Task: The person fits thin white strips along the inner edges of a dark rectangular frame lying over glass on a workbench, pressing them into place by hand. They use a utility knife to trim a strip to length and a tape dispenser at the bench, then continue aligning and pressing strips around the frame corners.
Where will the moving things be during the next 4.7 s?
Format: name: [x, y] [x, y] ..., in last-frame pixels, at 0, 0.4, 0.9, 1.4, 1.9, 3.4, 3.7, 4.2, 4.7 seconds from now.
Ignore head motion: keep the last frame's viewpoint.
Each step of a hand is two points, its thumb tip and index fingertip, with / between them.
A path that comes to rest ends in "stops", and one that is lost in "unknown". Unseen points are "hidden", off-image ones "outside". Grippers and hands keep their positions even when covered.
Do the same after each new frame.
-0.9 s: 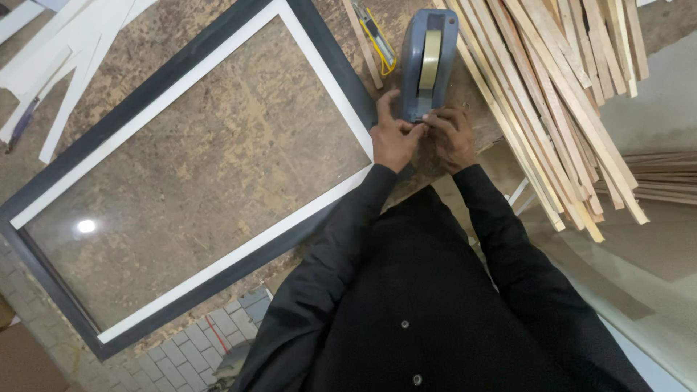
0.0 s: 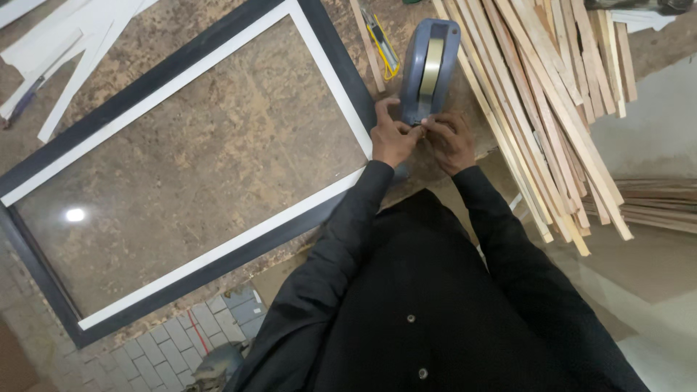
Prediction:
small piece of clear tape: [423, 123] [357, 89] [325, 149] [330, 137] [330, 137] [349, 127] [349, 120] [367, 122] [346, 120]
short white strip: [331, 79] [331, 79] [339, 88] [340, 90] [340, 91] [347, 102] stops
left hand: [421, 128]/[394, 101] [373, 122]/[354, 93] [356, 177]/[321, 149] [368, 171]/[326, 137] [371, 175]/[326, 138] [381, 172]/[348, 125] [379, 176]/[345, 121] [389, 174]/[366, 123] [379, 178]/[347, 119]
right hand: [425, 134]/[425, 121] [427, 136]/[424, 122] [389, 160]/[373, 149] [381, 162]/[376, 152] stops

